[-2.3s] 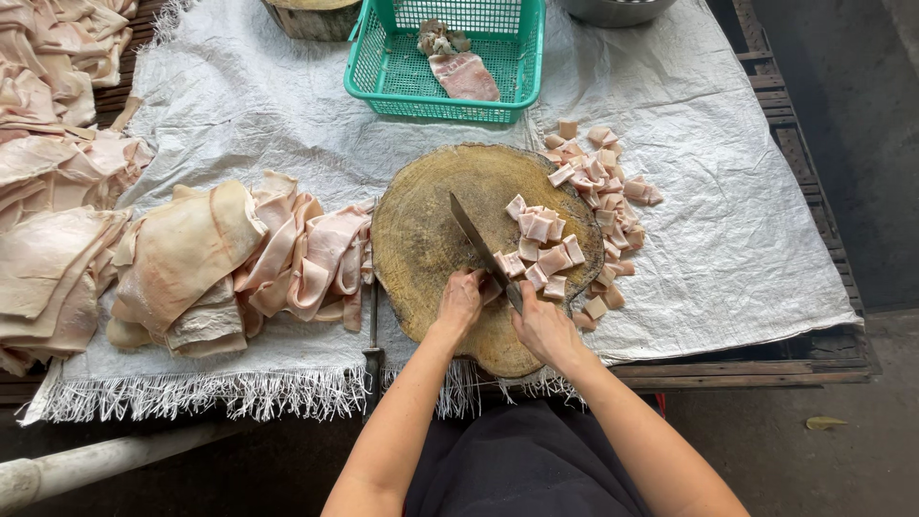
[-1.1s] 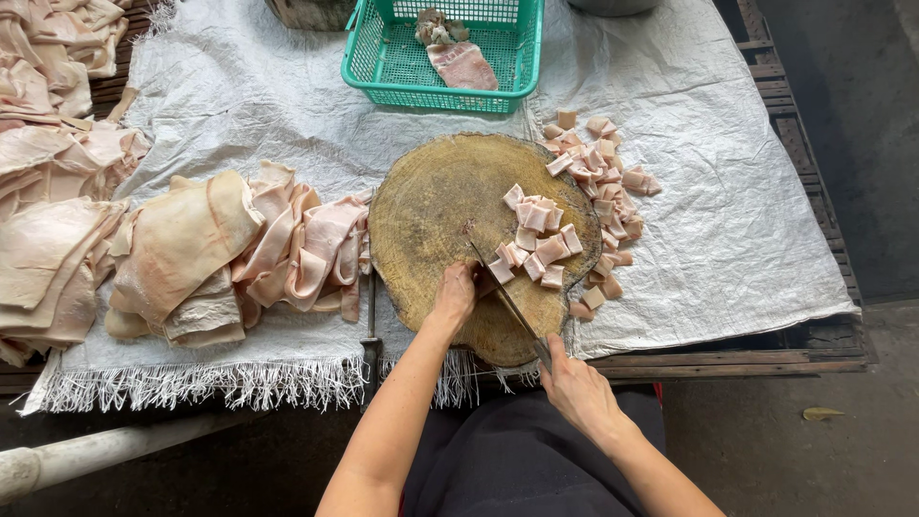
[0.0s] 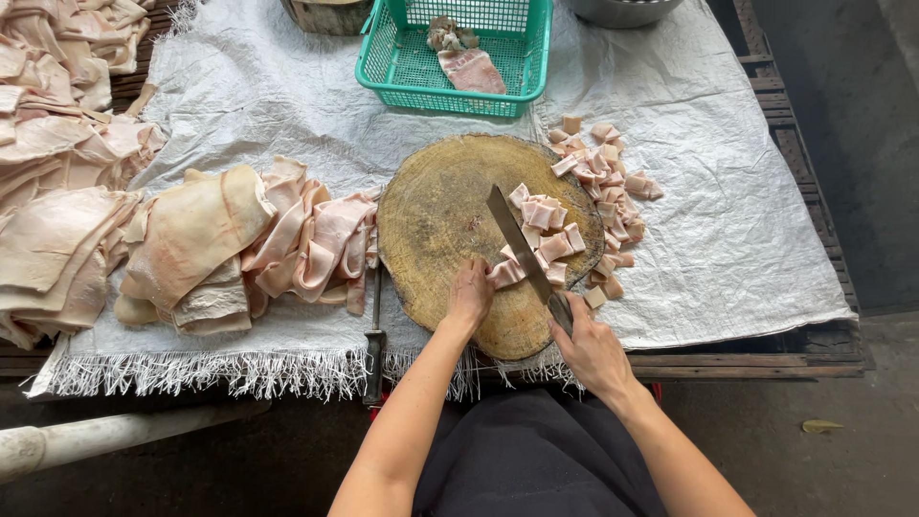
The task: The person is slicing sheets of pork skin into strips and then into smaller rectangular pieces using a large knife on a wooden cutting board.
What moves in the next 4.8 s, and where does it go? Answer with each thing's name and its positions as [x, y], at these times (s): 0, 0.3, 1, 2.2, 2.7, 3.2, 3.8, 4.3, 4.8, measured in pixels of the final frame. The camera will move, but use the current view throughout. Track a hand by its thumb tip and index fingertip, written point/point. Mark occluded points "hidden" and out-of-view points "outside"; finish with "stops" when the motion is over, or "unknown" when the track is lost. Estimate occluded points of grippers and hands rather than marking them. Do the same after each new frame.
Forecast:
large knife: [530, 264] [529, 303] [514, 291] [486, 285] [500, 262] [613, 258] [589, 238] [516, 264] [549, 253]
short strip of pork skin: [497, 276] [490, 281] [485, 288] [474, 286] [461, 282] hidden hidden hidden hidden
heap of diced pork skin: [543, 230] [543, 230] [543, 230] [543, 230] [543, 230] [557, 228] [546, 195] stops
left hand: [492, 280]/[486, 271] [477, 280]/[482, 269] [471, 287]/[479, 274] [458, 272]/[464, 295] [460, 273]/[460, 271] [559, 281]/[515, 229] [510, 234]/[514, 193] [325, 292]/[304, 260] [259, 225]/[278, 245]
right hand: [552, 319]/[565, 292] [557, 359]/[571, 329] [545, 348]/[556, 321] [521, 346]/[530, 315] [525, 314]/[534, 291] [610, 315]/[632, 295] [590, 299]/[608, 276] [541, 314]/[550, 289] [565, 301]/[580, 281]

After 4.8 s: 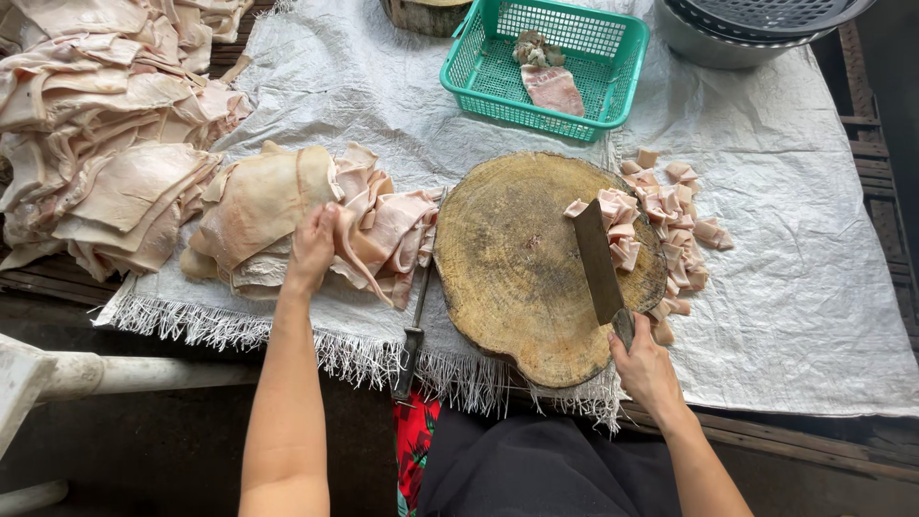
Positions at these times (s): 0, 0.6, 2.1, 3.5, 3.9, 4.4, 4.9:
large knife: [606, 283] [621, 290] [598, 324] [580, 311] [570, 304] [557, 249] [585, 298]
long tapered strip of pork skin: [345, 244] [555, 209] [492, 293] [485, 294] [480, 297] stops
left hand: [333, 203]/[345, 225] [541, 201]/[539, 199] [562, 279]/[565, 264] [541, 277]/[548, 260] [540, 274]/[548, 264] [547, 293]/[548, 264] [543, 292]/[538, 263]
right hand: [613, 336]/[632, 318] [627, 348]/[648, 328] [610, 388]/[633, 364] [597, 375]/[618, 350] [582, 369]/[605, 344] [569, 305]/[588, 285] [599, 359]/[614, 341]

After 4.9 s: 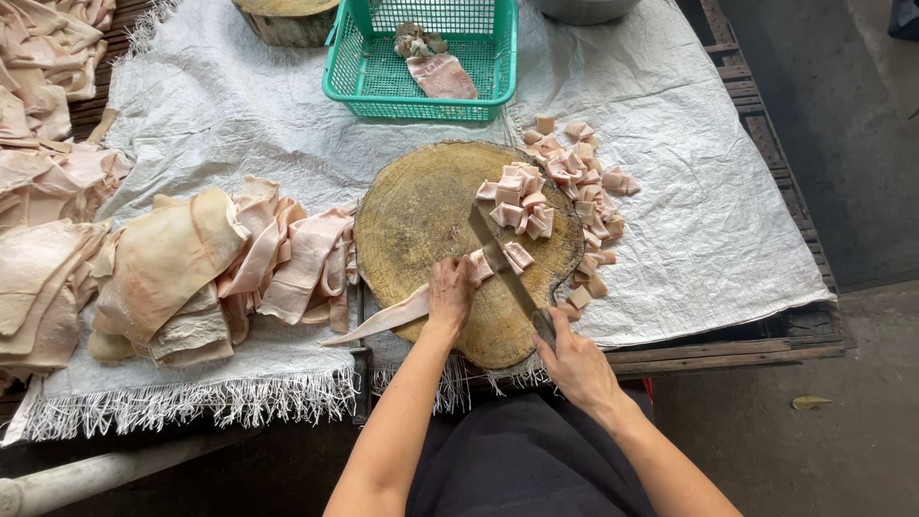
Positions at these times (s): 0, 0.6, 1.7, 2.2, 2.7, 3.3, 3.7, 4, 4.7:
large knife: [514, 281] [491, 292] [529, 280] [516, 299] [484, 240] [504, 288] [502, 296] [488, 270] [510, 275]
left hand: [479, 284]/[467, 257] [460, 274]/[466, 263] [472, 260]/[476, 261] [480, 259]/[476, 260] [472, 260]/[479, 252] [466, 262]/[469, 256] stops
right hand: [540, 337]/[551, 315] [514, 355]/[532, 327] [554, 334]/[567, 310] [545, 364]/[561, 331] [510, 294]/[525, 270] [532, 346]/[545, 317] [537, 360]/[549, 330] [518, 328]/[530, 300] [539, 332]/[551, 309]

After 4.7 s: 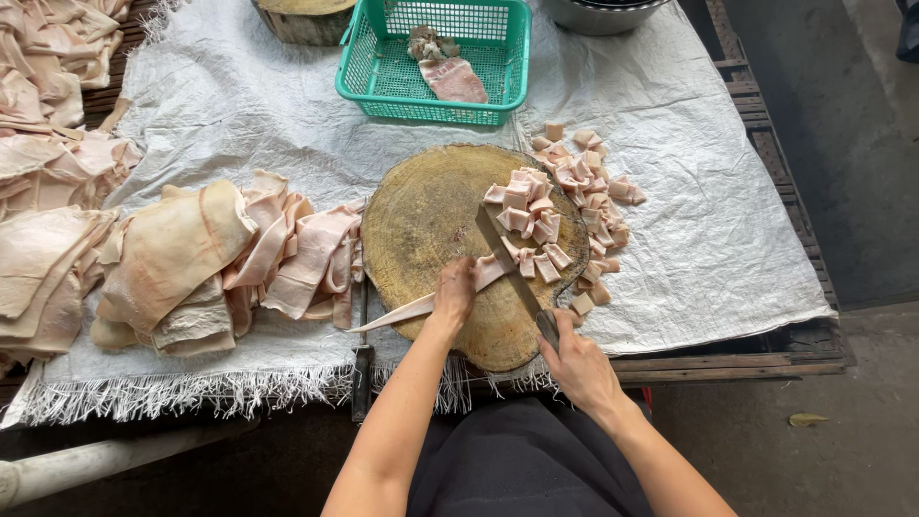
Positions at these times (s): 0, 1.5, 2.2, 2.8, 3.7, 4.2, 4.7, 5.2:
large knife: [517, 279] [519, 290] [489, 263] [517, 275] [480, 261] [509, 265] [508, 303] [491, 292]
long tapered strip of pork skin: [429, 302] [426, 306] [428, 306] [426, 307] [426, 307] [447, 293] [435, 311] [427, 316]
left hand: [469, 268]/[475, 267] [469, 275]/[473, 267] [468, 274]/[473, 267] [460, 278]/[466, 269] [465, 274]/[473, 269] [446, 291]/[443, 280] [468, 266]/[474, 272] [456, 270]/[464, 275]
right hand: [544, 337]/[557, 315] [543, 350]/[557, 324] [517, 323]/[531, 296] [537, 325]/[551, 300] [509, 320]/[521, 298] [528, 313]/[539, 294] [536, 366]/[551, 336] [522, 353]/[533, 324]

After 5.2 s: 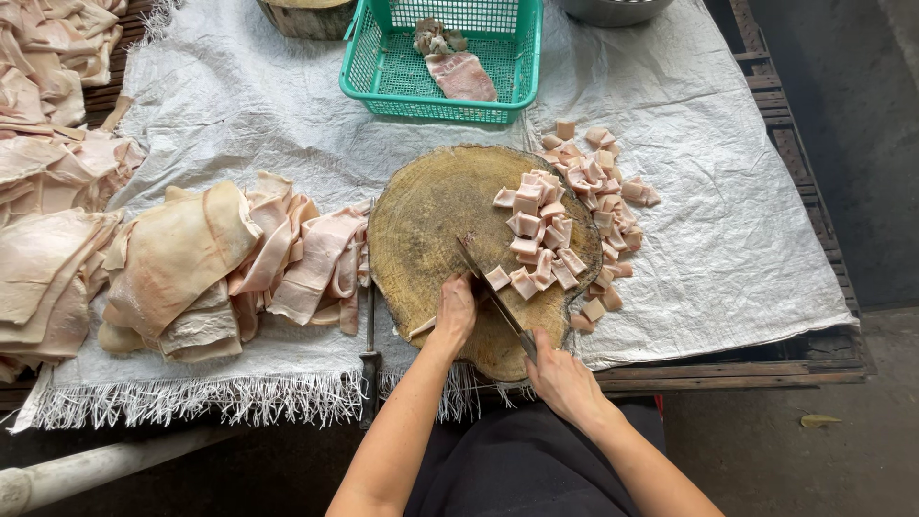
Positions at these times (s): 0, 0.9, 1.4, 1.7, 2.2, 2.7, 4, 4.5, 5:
large knife: [497, 299] [508, 290] [534, 315] [510, 324] [485, 295] [487, 270] [618, 187] [638, 217] [634, 235]
long tapered strip of pork skin: [432, 323] [472, 307] [474, 290] [469, 287] [464, 291] [454, 298] hidden [558, 187] hidden
heap of diced pork skin: [538, 225] [538, 225] [538, 225] [538, 225] [538, 225] [538, 225] [582, 162] [593, 155] [593, 155]
left hand: [461, 276]/[469, 280] [463, 312]/[456, 298] [463, 300]/[458, 291] [458, 294]/[462, 278] [453, 291]/[467, 284] [445, 295]/[455, 277] [566, 186]/[547, 135] [531, 191]/[511, 163] [555, 257]/[550, 193]
right hand: [529, 362]/[540, 332] [535, 343]/[550, 317] [562, 376]/[575, 350] [543, 387]/[555, 354] [517, 359]/[530, 326] [511, 315]/[523, 294] [610, 234]/[628, 219] [632, 269]/[651, 256] [629, 290]/[648, 274]

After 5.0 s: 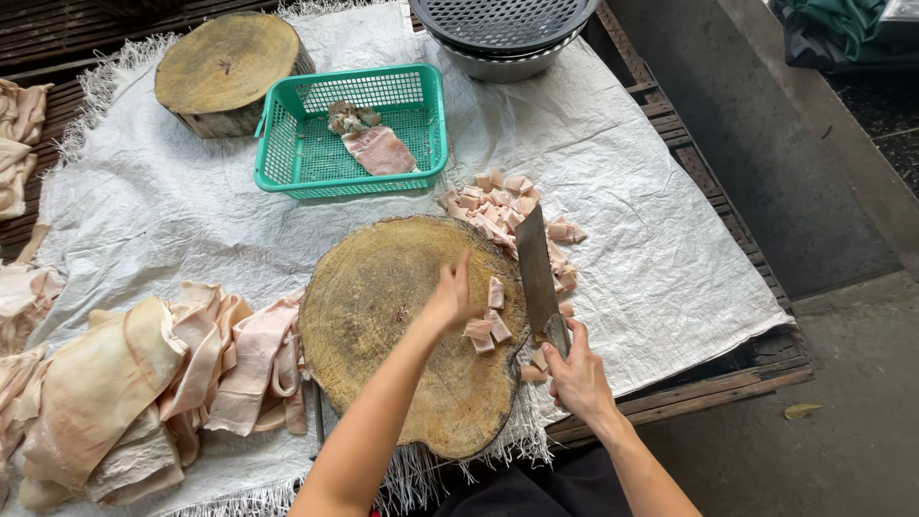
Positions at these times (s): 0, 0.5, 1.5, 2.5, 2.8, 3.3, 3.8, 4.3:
large knife: [541, 286] [537, 295] [422, 334] [438, 336] [487, 324] [482, 322] [485, 324] [474, 307]
wide rectangular piece of pork skin: [250, 365] [250, 365] [248, 356] [315, 339] [348, 303] [412, 353] [424, 365] [423, 349]
small bunch of diced pork skin: [488, 322] [502, 268] hidden hidden hidden hidden hidden hidden
left hand: [477, 317]/[461, 253] [500, 290]/[486, 253] [257, 372]/[230, 355] [309, 319]/[305, 300] [322, 280]/[306, 256] [423, 378]/[392, 359] [390, 305]/[364, 285] [376, 292]/[364, 272]
right hand: [546, 343]/[565, 321] [533, 356]/[556, 333] [450, 391]/[459, 356] [461, 390]/[471, 358] [502, 384]/[519, 354] [497, 381]/[513, 352] [498, 379]/[520, 350] [493, 367]/[507, 339]

